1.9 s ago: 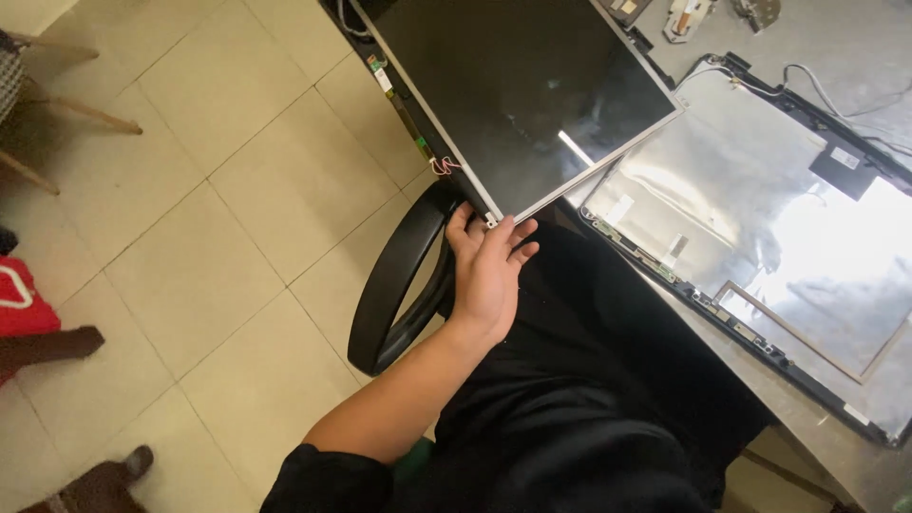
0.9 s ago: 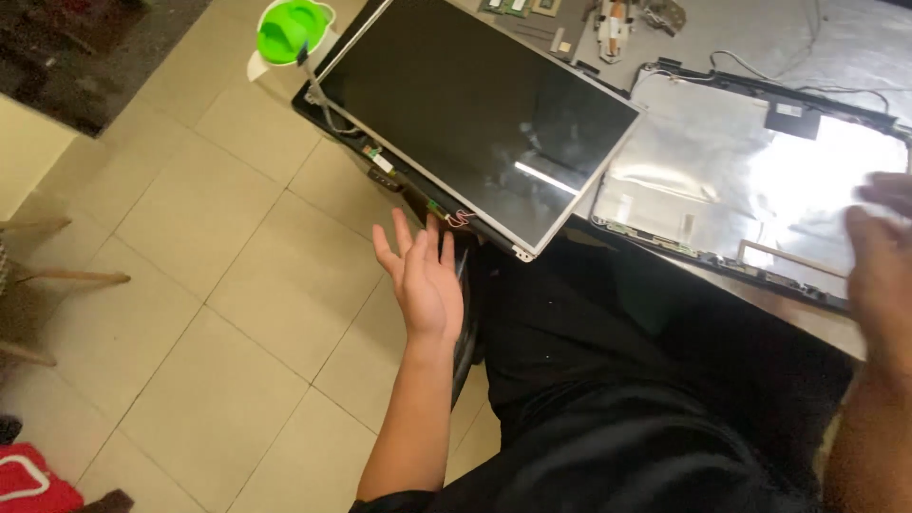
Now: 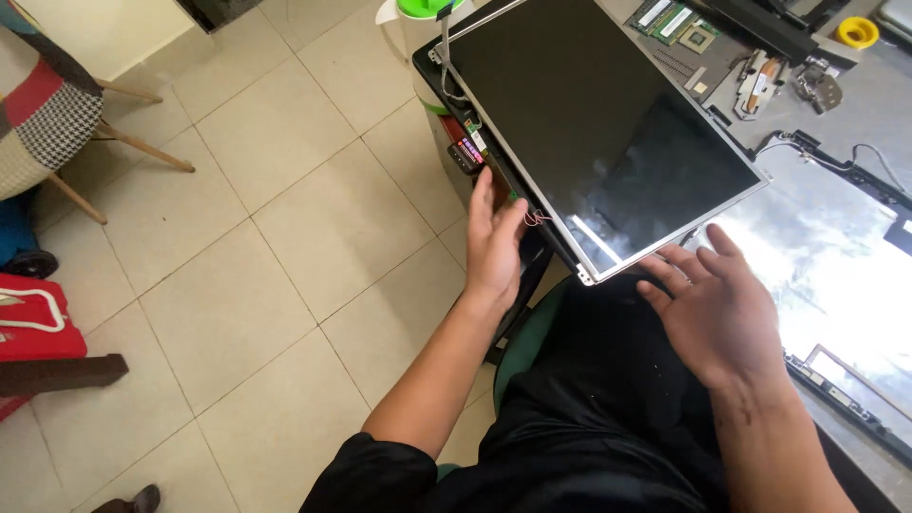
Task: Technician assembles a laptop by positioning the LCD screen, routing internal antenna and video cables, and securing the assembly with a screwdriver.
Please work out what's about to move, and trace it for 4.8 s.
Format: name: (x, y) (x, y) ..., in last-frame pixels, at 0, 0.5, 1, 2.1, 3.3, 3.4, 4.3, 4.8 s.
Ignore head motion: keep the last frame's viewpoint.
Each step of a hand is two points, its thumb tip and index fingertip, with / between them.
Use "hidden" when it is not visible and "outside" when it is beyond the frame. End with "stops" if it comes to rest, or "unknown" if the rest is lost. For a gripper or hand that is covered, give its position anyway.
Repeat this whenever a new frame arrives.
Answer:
laptop LCD panel: (598, 128) (596, 143) (595, 158) outside outside outside outside outside
left hand: (521, 205)/(486, 172) (519, 214)/(497, 173) (500, 212)/(479, 167) (695, 393)/(730, 348) (731, 467)/(803, 470) (740, 470)/(814, 471) (710, 398)/(744, 353) (661, 408)/(648, 396)
right hand: (700, 256)/(702, 230) (669, 227)/(650, 233) (665, 268)/(651, 244) outside outside outside outside outside

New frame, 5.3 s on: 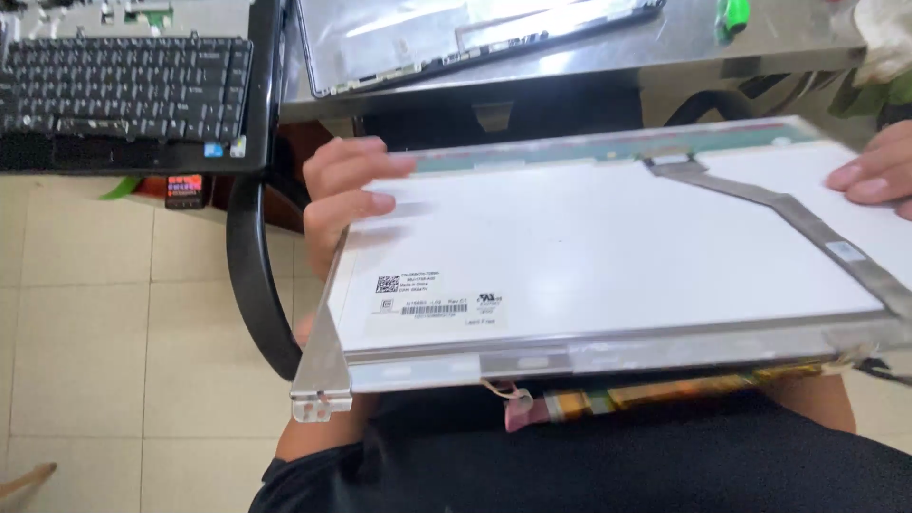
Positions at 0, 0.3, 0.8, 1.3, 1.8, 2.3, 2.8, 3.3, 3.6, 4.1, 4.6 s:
laptop LCD panel: (606, 249) (590, 260) (588, 137) (546, 7) outside outside (562, 39) (575, 133) (555, 154) (524, 140) (522, 137)
left hand: (303, 336)/(389, 213) (277, 309)/(378, 180) (332, 195)/(345, 128) outside outside outside outside (372, 92)/(383, 72) (367, 122)/(390, 125) (318, 94)/(326, 81) (315, 66)/(328, 65)

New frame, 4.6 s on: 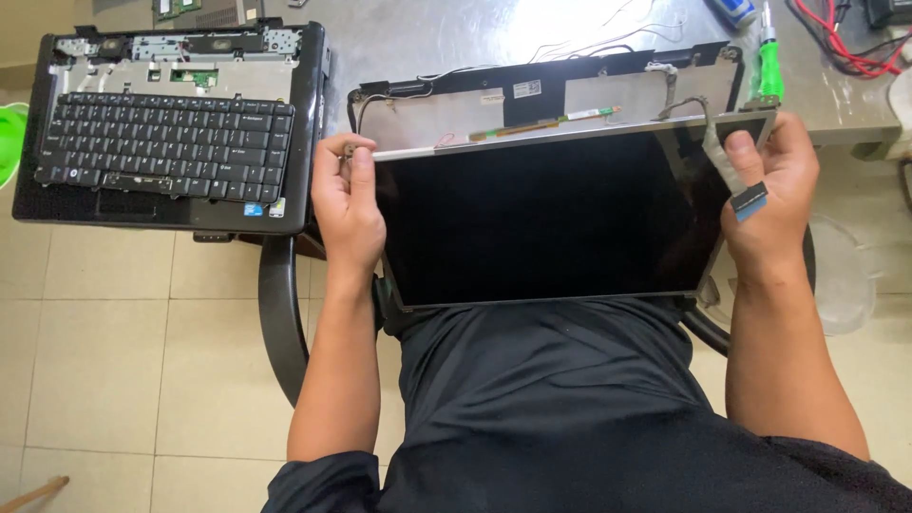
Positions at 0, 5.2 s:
laptop LCD panel: (556, 218) (560, 183)
foil-lined laptop lid cover: (542, 97) (559, 90)
left hand: (358, 151)/(370, 147) (390, 100)/(392, 94)
right hand: (739, 131)/(742, 131) (747, 86)/(764, 102)

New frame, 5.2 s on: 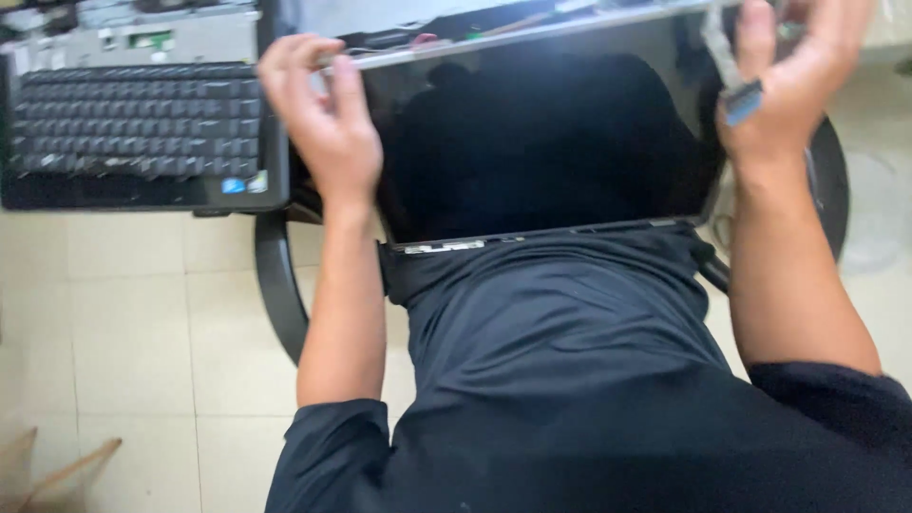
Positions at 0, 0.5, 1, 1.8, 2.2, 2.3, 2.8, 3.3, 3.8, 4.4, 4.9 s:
laptop LCD panel: (542, 140) (547, 142) (479, 197) (453, 202) (440, 209) (443, 212) (462, 203) (471, 193) (485, 185) (526, 164) (545, 158)
foil-lined laptop lid cover: (527, 31) (525, 20) (449, 83) (438, 104) (427, 123) (429, 123) (450, 129) (455, 127) (467, 129) (525, 66) (545, 62)
left hand: (339, 58)/(342, 51) (316, 86)/(318, 72) (291, 150)/(290, 128) (282, 160)/(278, 137) (303, 161)/(289, 129) (312, 163)/(295, 127) (335, 153)/(293, 114) (341, 149)/(292, 105) (339, 142)/(341, 142) (337, 126)/(330, 105) (335, 133)/(333, 133)
right hand: (762, 4)/(783, 22) (775, 26)/outside (636, 8)/outside (380, 108)/(382, 79) (322, 84)/(330, 66) (326, 89)/(323, 63) (370, 121)/(352, 103) (417, 115)/(413, 90) (428, 97)/(418, 77) outside outside

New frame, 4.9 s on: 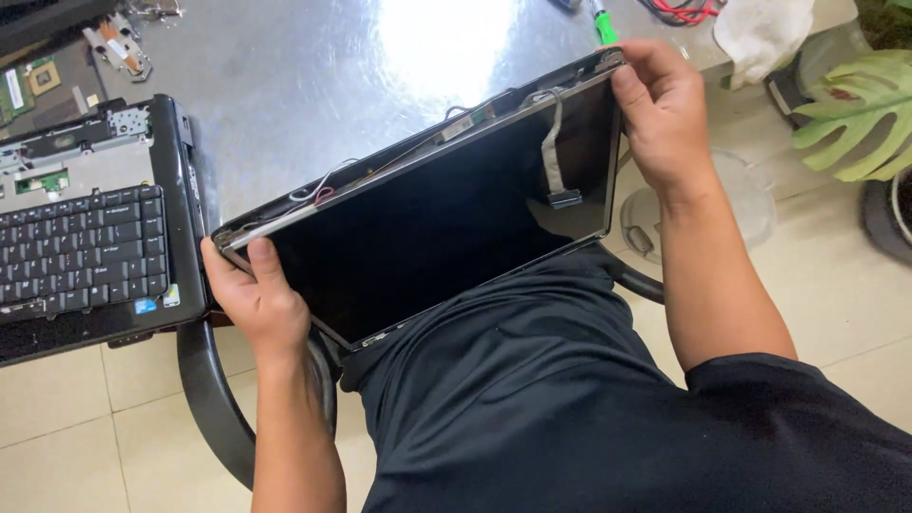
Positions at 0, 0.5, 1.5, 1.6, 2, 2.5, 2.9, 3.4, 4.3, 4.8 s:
laptop LCD panel: (449, 221) (451, 228) (453, 233) (450, 228) (428, 198) (392, 89) (374, 60) (383, 50) (409, 77) (409, 60)
foil-lined laptop lid cover: (428, 145) (433, 156) (430, 161) (420, 158) (390, 107) outside outside outside outside outside
left hand: (251, 239)/(251, 238) (251, 253)/(250, 250) (261, 249)/(254, 232) (260, 241)/(258, 234) (230, 177)/(243, 188) (132, 20)/(129, 17) (174, 11)/(178, 1) (234, 36)/(211, 26) (344, 54)/(308, 18) (349, 42)/(311, 22)
right hand: (615, 68)/(609, 52) (551, 109)/(561, 80) (564, 113)/(560, 66) (516, 110)/(516, 81) (501, 71)/(511, 57) outside outside outside (434, 11)/outside (421, 2)/outside

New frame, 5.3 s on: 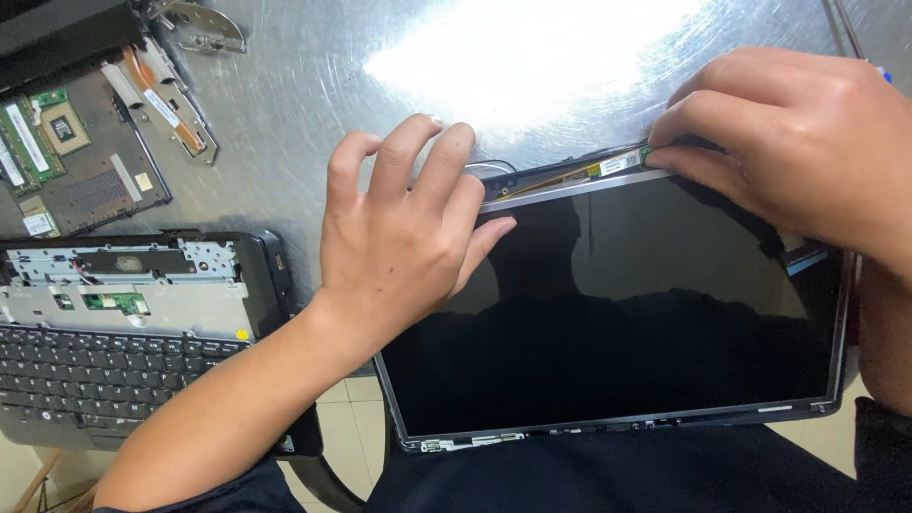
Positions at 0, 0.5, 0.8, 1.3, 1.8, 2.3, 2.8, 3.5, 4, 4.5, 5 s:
left hand: (510, 209)/(451, 199) (515, 221)/(457, 211) (516, 226)/(464, 215) (523, 232)/(472, 218) (527, 232)/(467, 225) (520, 223)/(464, 228) (516, 225)/(465, 222) (551, 268)/(496, 269) (450, 196)/(443, 179) (486, 214)/(450, 205) (500, 234)/(457, 205)
right hand: (650, 147)/(668, 136) (638, 153)/(652, 141) (640, 148)/(673, 153) (644, 147)/(668, 161) (652, 147)/(689, 161) (668, 153)/(683, 146) (663, 154)/(678, 153) (645, 164)/(667, 159) (649, 155)/(662, 151) (635, 165)/(653, 155) (630, 179)/(654, 168)

